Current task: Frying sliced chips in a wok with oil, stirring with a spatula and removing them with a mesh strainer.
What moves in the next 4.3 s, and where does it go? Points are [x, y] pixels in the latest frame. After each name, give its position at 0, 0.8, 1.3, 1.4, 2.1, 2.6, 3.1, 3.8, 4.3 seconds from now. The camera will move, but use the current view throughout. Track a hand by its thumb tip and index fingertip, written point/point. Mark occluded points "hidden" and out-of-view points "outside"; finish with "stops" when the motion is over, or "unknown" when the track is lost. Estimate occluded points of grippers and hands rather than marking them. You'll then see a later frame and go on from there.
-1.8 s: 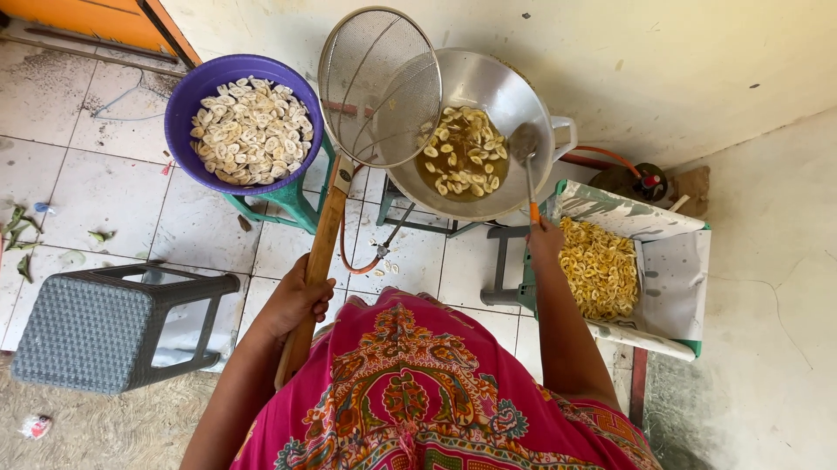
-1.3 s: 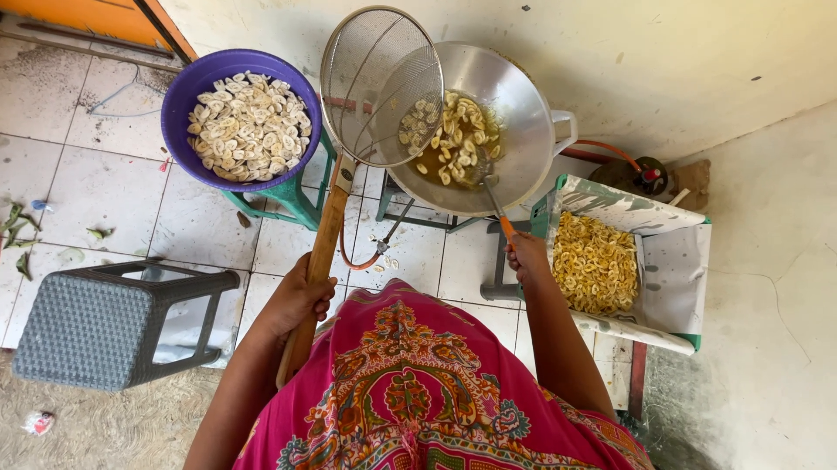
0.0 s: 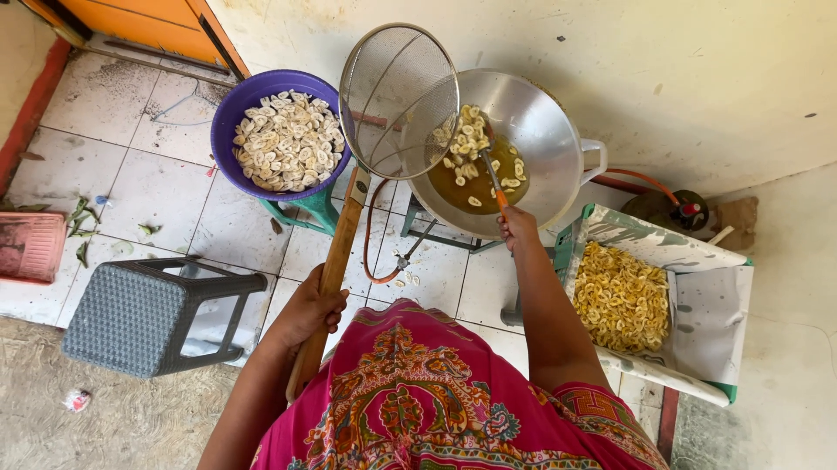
mesh strainer with wooden handle: [388, 124] [423, 125] [470, 122] [477, 129] [463, 117] [445, 113] [430, 119] [400, 119] [395, 108]
metal spatula with orange handle: [490, 167] [498, 216] [499, 223] [499, 223] [499, 223] [500, 212] [528, 243] [545, 184] [506, 195]
batch of sliced chips: [468, 144] [485, 166] [485, 166] [485, 166] [485, 166] [485, 166] [485, 166] [485, 159] [455, 158]
left hand: [348, 296]/[342, 270] [358, 289]/[357, 265] [380, 279]/[381, 253] [383, 280]/[387, 252] [384, 272]/[386, 243] [374, 270]/[375, 241] [362, 275]/[361, 249] [332, 281]/[334, 254] [321, 255]/[327, 231]
right hand: [504, 205]/[505, 205] [507, 264]/[536, 242] outside unknown

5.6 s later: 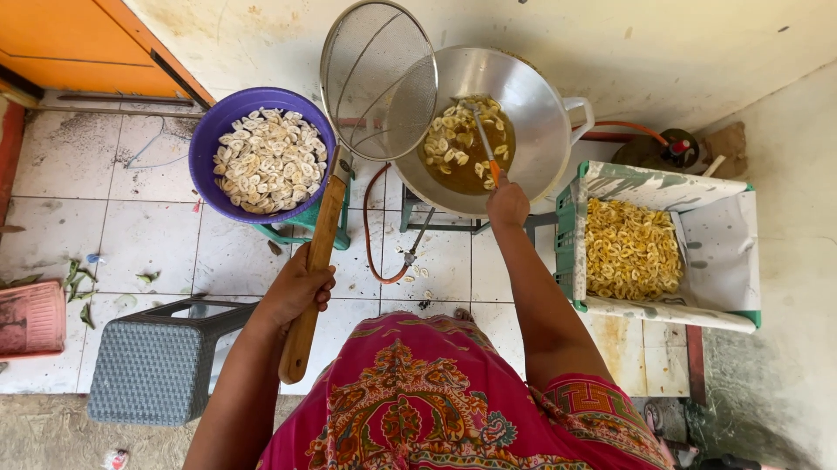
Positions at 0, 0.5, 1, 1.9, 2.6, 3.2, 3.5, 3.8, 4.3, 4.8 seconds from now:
mesh strainer with wooden handle: [370, 104] [407, 105] [425, 108] [419, 120] [418, 114] [412, 117] [417, 118] [412, 121] [411, 121] [415, 128]
metal spatula with orange handle: [484, 140] [492, 191] [520, 215] [510, 195] [525, 188] [512, 170] [513, 149] [500, 168] [512, 169] [512, 184]
batch of sliced chips: [460, 133] [474, 149] [486, 147] [496, 153] [495, 135] [496, 140] [493, 138] [498, 141] [504, 137] [497, 141]
left hand: [332, 271]/[330, 248] [354, 262]/[354, 244] [377, 265]/[375, 247] [395, 271]/[382, 252] [388, 262]/[378, 243] [385, 264]/[377, 246] [384, 265]/[377, 247] [382, 268]/[374, 250] [381, 272]/[375, 253] [383, 278]/[376, 257]
right hand: [496, 188]/[503, 170] [520, 238]/[519, 221] [556, 264]/[550, 246] [553, 243]/[549, 222] [564, 236]/[561, 216] [534, 219]/[537, 203] [531, 196]/[536, 180] [525, 207]/[527, 191] [535, 212]/[538, 197] [543, 233]/[543, 218]

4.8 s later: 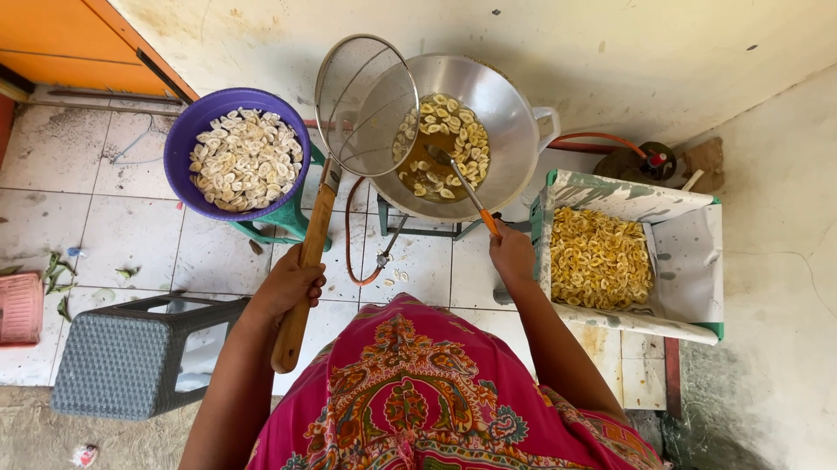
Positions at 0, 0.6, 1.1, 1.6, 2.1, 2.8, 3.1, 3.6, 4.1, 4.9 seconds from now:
mesh strainer with wooden handle: [358, 127] [358, 124] [364, 112] [368, 104] [344, 117] [349, 118] [353, 122] [341, 132] [339, 127] [342, 126]
metal spatula with orange handle: [467, 187] [482, 202] [501, 189] [508, 156] [445, 151] [477, 220] [459, 198] [443, 169] [466, 203] [462, 182]
batch of sliced chips: [450, 144] [450, 137] [442, 141] [451, 139] [434, 147] [431, 139] [430, 140] [432, 142] [428, 144] [434, 134]
left hand: [321, 273]/[320, 252] [322, 267]/[320, 250] [315, 241]/[313, 225] [319, 239]/[318, 224] [308, 250]/[306, 234] [310, 246]/[307, 230] [309, 256]/[309, 238] [307, 268]/[304, 252] [305, 263]/[303, 247] [307, 261]/[305, 244]
right hand: [493, 236]/[496, 221] [509, 250]/[512, 236] [523, 244]/[528, 230] [517, 202]/[524, 192] [469, 189]/[468, 172] [521, 266]/[518, 248] [490, 245]/[495, 230] [464, 212]/[468, 195] [505, 245]/[501, 225] [488, 227]/[490, 211]

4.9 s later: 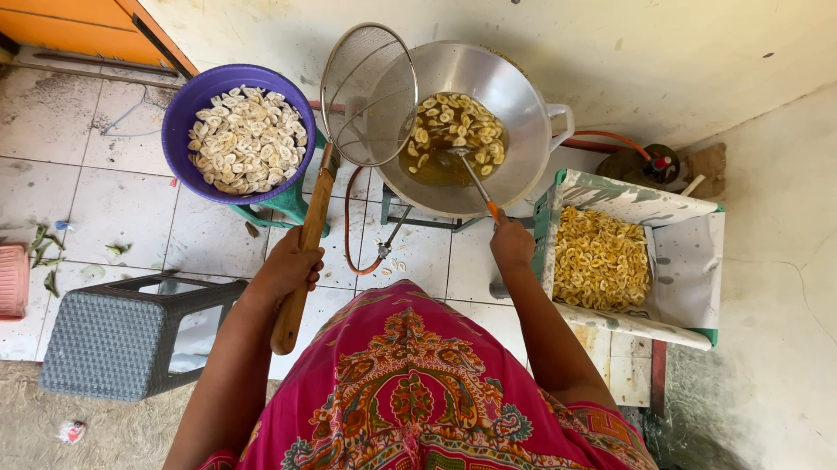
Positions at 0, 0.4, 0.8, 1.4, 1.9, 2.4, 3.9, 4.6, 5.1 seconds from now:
mesh strainer with wooden handle: [361, 116] [354, 119] [350, 121] [353, 118] [351, 122] [351, 124] [379, 120] [369, 115] [352, 115]
metal spatula with orange handle: [475, 179] [505, 155] [514, 161] [503, 185] [510, 189] [510, 166] [508, 221] [486, 158] [468, 140]
batch of sliced chips: [455, 131] [452, 133] [454, 141] [446, 134] [451, 142] [444, 140] stops
left hand: [320, 255]/[316, 237] [316, 259]/[310, 241] [315, 263]/[310, 246] [317, 264]/[312, 245] [316, 269]/[313, 250] [318, 272]/[315, 253] [341, 256]/[336, 239] [336, 259]/[334, 240] [324, 259]/[319, 240]
right hand: [499, 227]/[501, 210] [513, 195]/[521, 181] [523, 208]/[529, 200] [521, 232]/[523, 226] [527, 231]/[532, 224] [523, 210]/[529, 204] [554, 267]/[547, 247] [508, 208]/[514, 190] [482, 180]/[488, 166]

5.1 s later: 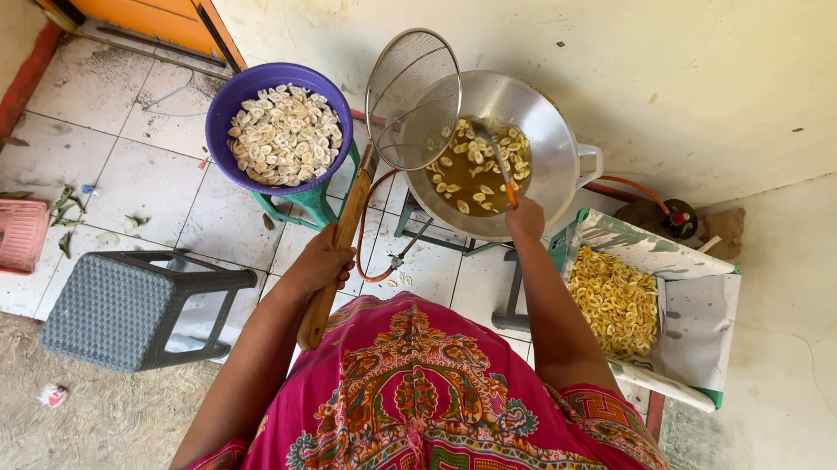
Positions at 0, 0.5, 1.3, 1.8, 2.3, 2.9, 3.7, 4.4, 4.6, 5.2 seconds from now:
mesh strainer with wooden handle: [403, 120] [415, 116] [466, 110] [494, 118] [500, 140] [506, 175] [500, 174] [499, 174] stops
metal spatula with orange handle: [501, 163] [497, 203] [540, 231] [549, 235] [565, 239] [570, 177] [526, 156] [539, 210] [526, 201] [514, 197]
batch of sliced chips: [481, 159] [485, 165] [510, 176] [541, 186] [554, 185] [551, 164] [528, 153] [520, 156] [512, 153] [502, 154]
left hand: [353, 253]/[349, 235] [356, 242]/[354, 224] [416, 141]/[405, 122] [460, 133]/[442, 143] [471, 150]/[457, 158] [471, 213]/[465, 221] [469, 225]/[469, 231] [462, 224]/[463, 230] [461, 225]/[462, 231] [454, 226]/[459, 233]
right hand: [509, 204]/[516, 191] [524, 249]/[525, 229] [559, 284]/[564, 266] [565, 291]/[571, 275] [579, 291]/[583, 275] [572, 225]/[578, 211] [541, 199]/[540, 183] [569, 250]/[564, 233] [548, 238]/[546, 222] [538, 233]/[537, 217]

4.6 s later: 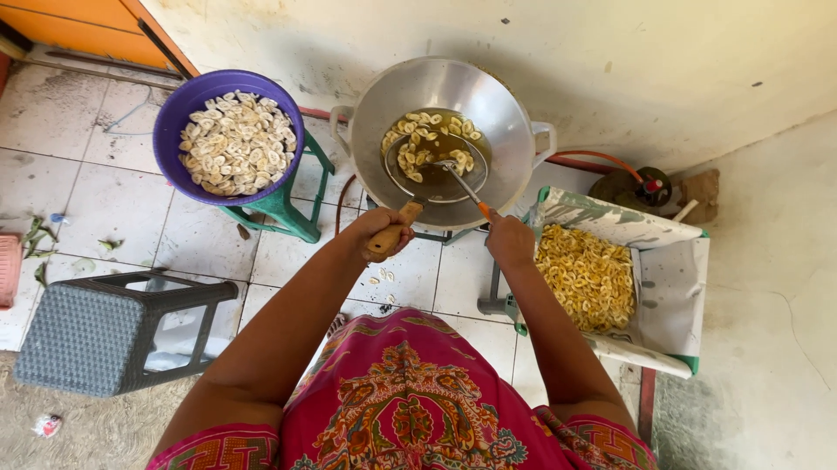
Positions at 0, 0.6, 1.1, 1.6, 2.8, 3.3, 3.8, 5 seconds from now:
mesh strainer with wooden handle: [435, 167] [432, 166] [433, 148] [434, 147] [425, 144] [375, 101] [371, 89] [430, 161]
metal spatula with orange handle: [468, 191] [457, 187] [490, 137] [450, 137] [522, 161] [473, 187] [420, 192] [498, 137]
batch of sliced chips: [429, 145] [424, 149] [428, 136] [427, 142] [427, 135] [377, 97] [372, 83] [430, 166]
left hand: [404, 222]/[407, 227] [398, 224]/[404, 230] [412, 198]/[417, 203] [408, 200]/[414, 207] [373, 231]/[378, 227] [324, 187]/[324, 178] [316, 172]/[317, 169] [426, 184]/[424, 186]
right hand: [494, 226]/[492, 209] [485, 222]/[483, 205] [506, 178]/[510, 163] [469, 177]/[471, 162] [537, 225]/[545, 207] [492, 239]/[498, 225] [440, 240]/[443, 224] [501, 187]/[510, 176]

